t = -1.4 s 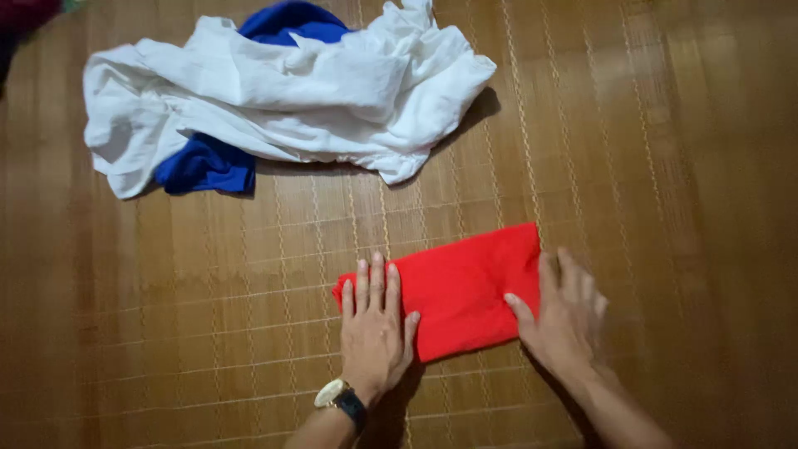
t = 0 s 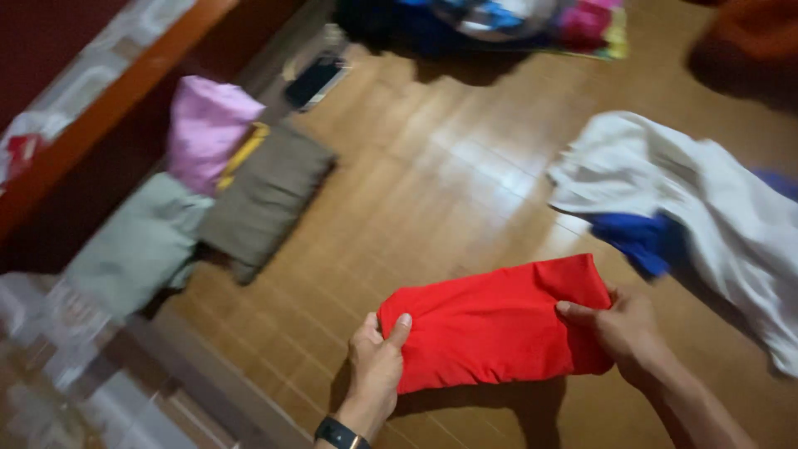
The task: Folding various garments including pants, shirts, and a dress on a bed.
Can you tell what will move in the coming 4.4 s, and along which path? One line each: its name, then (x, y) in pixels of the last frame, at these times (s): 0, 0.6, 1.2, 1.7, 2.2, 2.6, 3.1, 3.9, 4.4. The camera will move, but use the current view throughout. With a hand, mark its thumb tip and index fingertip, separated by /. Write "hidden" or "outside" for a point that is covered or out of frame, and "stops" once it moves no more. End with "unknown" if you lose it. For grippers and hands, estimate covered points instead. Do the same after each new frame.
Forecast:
red garment: (493, 327) (180, 167) (313, 154) stops
blue shirt with white trim: (636, 239) (636, 239) (636, 239) (669, 362) outside hidden hidden hidden hidden
left hand: (406, 315)/(405, 307) (206, 251)/(141, 242) (522, 349)/(513, 299) (700, 336)/(707, 317) outside unknown
right hand: (562, 306)/(565, 296) (286, 180)/(305, 130) (613, 295)/(631, 260) unknown

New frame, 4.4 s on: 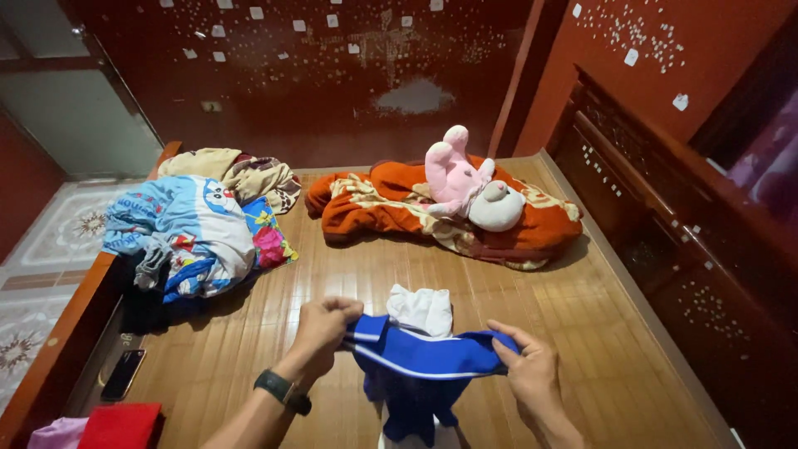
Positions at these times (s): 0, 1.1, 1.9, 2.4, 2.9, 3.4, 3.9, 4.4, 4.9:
blue shirt with white trim: (421, 368) (416, 423) (425, 389) (427, 385) (402, 406) (400, 405) (403, 393) (404, 388) (413, 383)
left hand: (360, 309)/(360, 310) (346, 401)/(352, 403) (356, 376)/(360, 341) (384, 361)/(386, 362) (379, 391)/(383, 385) (346, 393)/(350, 395) (337, 374)/(346, 370) (388, 355)/(396, 346) (413, 347)/(422, 302)
right hand: (494, 342)/(490, 324) (481, 413)/(472, 395) (500, 373)/(500, 361) (508, 337)/(511, 325) (428, 363)/(431, 374) (438, 369)/(448, 347) (469, 353)/(458, 349) (426, 345)/(408, 338) (421, 317)/(422, 306)

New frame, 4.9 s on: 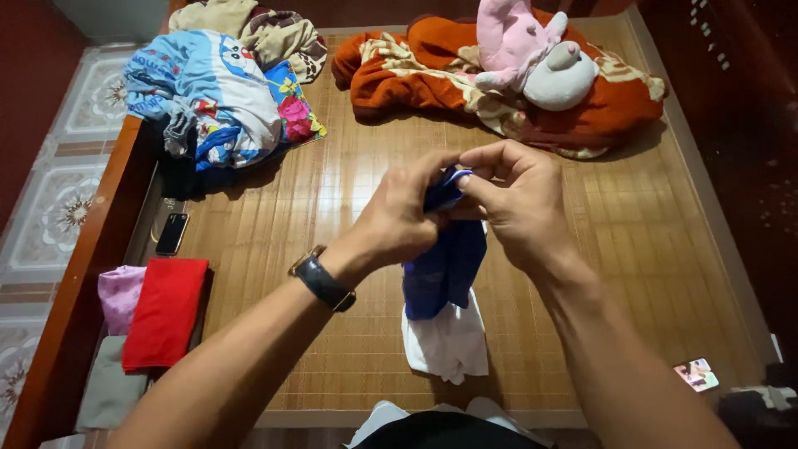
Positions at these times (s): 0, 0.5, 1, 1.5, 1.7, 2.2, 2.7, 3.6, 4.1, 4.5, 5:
blue shirt with white trim: (443, 256) (452, 224) (444, 206) (387, 203) (371, 211) (370, 189) (385, 158) (394, 165) (410, 182) (429, 173) (414, 171)
left hand: (448, 210)/(464, 158) (463, 124)/(469, 67) (437, 177)/(448, 163) (358, 186)/(375, 172) (335, 171)/(360, 150) (331, 140)/(346, 120) (366, 111)/(380, 101) (374, 118)/(387, 114) (355, 137)/(369, 136) (390, 127)/(393, 149) (395, 109)/(407, 123)
right hand: (461, 175)/(463, 163) (459, 191)/(455, 180) (482, 225)/(495, 158) (410, 301)/(416, 195) (410, 292)/(397, 251) (434, 235)/(443, 233) (439, 207)/(436, 209) (420, 214)/(431, 210) (497, 186)/(497, 181) (508, 199)/(513, 198) (423, 242)/(416, 231)

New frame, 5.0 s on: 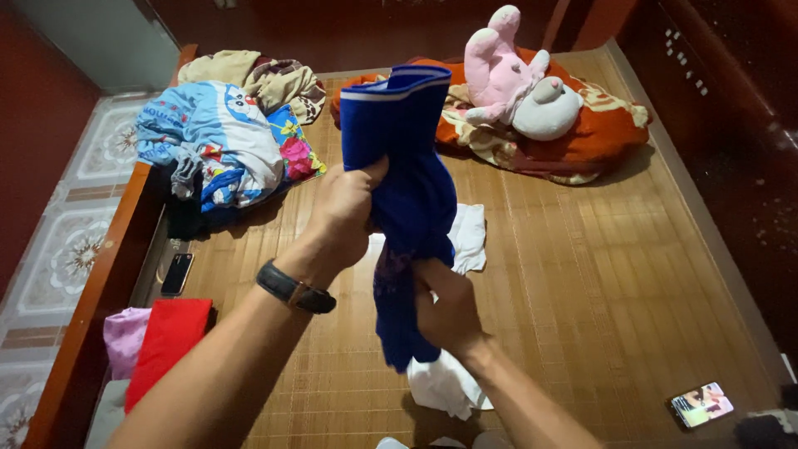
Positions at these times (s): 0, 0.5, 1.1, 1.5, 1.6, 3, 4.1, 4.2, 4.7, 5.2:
blue shirt with white trim: (405, 212) (407, 164) (523, 264) (553, 259) (540, 263) (533, 287) stops
left hand: (384, 157)/(396, 169) (368, 142)/(390, 124) (521, 185)/(533, 181) (558, 208)/(563, 207) (537, 214)/(545, 214) (528, 302)/(521, 269) (530, 312)/(521, 273) stops
right hand: (417, 279)/(410, 268) (443, 188)/(486, 185) (528, 303)/(531, 300) (565, 263)/(561, 260) (561, 245)/(560, 243) (521, 263)/(526, 243) (528, 272)/(534, 251) stops

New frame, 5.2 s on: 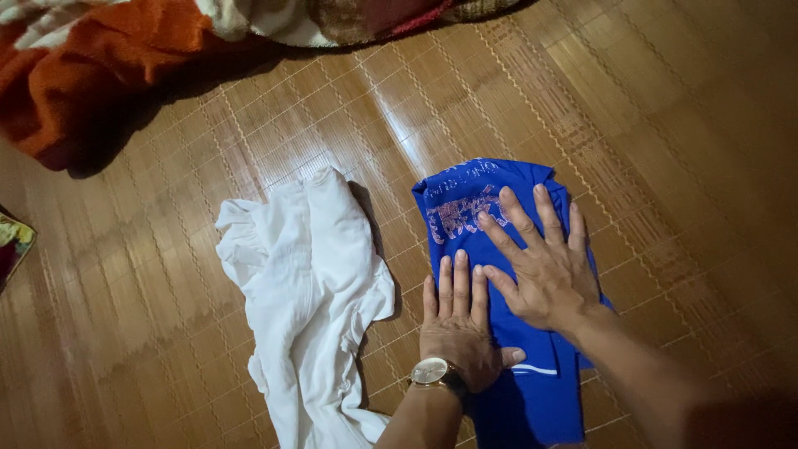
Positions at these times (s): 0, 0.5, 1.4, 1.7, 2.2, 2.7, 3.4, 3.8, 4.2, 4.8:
blue shirt with white trim: (509, 297) (511, 297) (516, 319) (526, 318) (526, 354) (525, 377) (529, 409) (506, 405) (461, 433) outside
left hand: (527, 354)/(474, 264) (528, 354)/(474, 266) (534, 404)/(483, 302) (455, 224)/(401, 189) (460, 308)/(463, 289) (490, 345)/(483, 258) outside (502, 444)/(447, 415) outside/(385, 398) outside
right hand: (487, 271)/(483, 214) (487, 272)/(482, 214) (510, 301)/(513, 242) (524, 229)/(534, 179) (573, 308)/(577, 291) (544, 349)/(555, 298) outside outside/(510, 379) outside/(434, 397) outside

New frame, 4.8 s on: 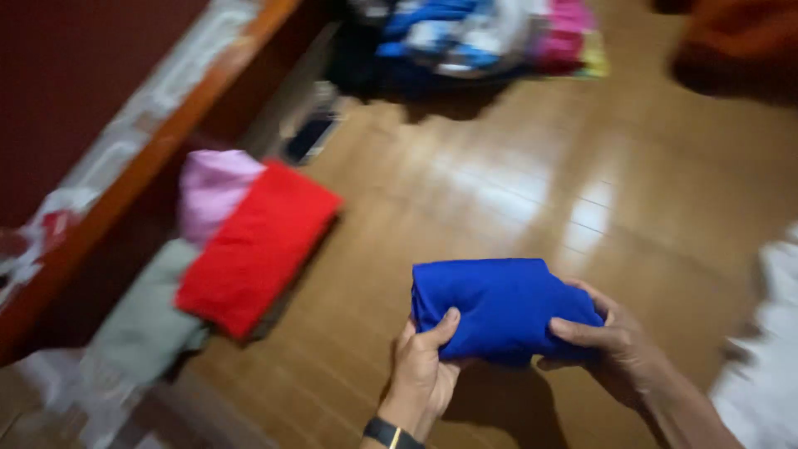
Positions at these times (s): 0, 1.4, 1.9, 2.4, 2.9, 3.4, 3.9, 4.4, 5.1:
blue shirt with white trim: (499, 312) (166, 275) (166, 275) hidden hidden hidden hidden hidden hidden
white dress: (767, 355) (767, 355) (767, 355) (767, 355) (767, 355) (767, 355) (767, 355) outside outside
left hand: (456, 311)/(452, 284) (383, 278)/(382, 295) (669, 383)/(649, 391) outside/(783, 434) outside/(768, 437) outside/(761, 434) outside/(761, 435) unknown
right hand: (556, 325)/(542, 290) (394, 283)/(410, 256) (657, 377)/(676, 350) outside outside outside outside (794, 406)/outside outside

